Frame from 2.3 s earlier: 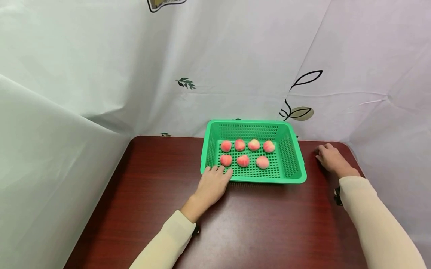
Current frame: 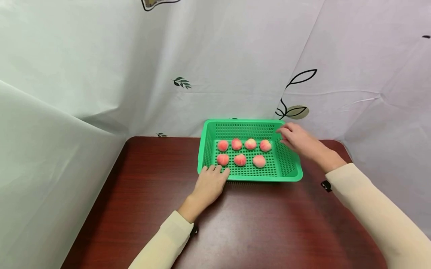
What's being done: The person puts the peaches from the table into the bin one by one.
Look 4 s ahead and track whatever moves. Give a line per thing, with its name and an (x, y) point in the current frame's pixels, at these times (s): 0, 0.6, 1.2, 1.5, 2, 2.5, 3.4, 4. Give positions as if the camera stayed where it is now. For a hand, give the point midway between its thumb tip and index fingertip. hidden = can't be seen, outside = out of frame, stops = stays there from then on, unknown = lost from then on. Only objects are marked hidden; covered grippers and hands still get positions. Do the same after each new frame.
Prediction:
pink peach: hidden hidden (271, 147) (271, 150) (269, 153) (269, 156) (270, 159) (270, 159)
right hand: (278, 137) (271, 144) (267, 152) (269, 154) (268, 156) (268, 159) stops

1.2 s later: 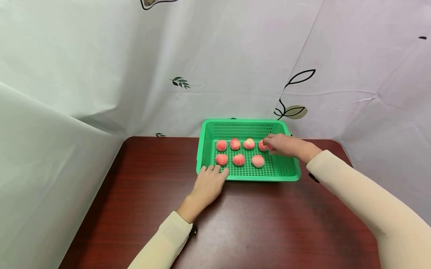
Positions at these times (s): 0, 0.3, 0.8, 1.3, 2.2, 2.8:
pink peach: (270, 147) (270, 150) (268, 153) (268, 156) (269, 158) (269, 159)
right hand: (265, 152) (268, 154) (267, 156) (266, 159) stops

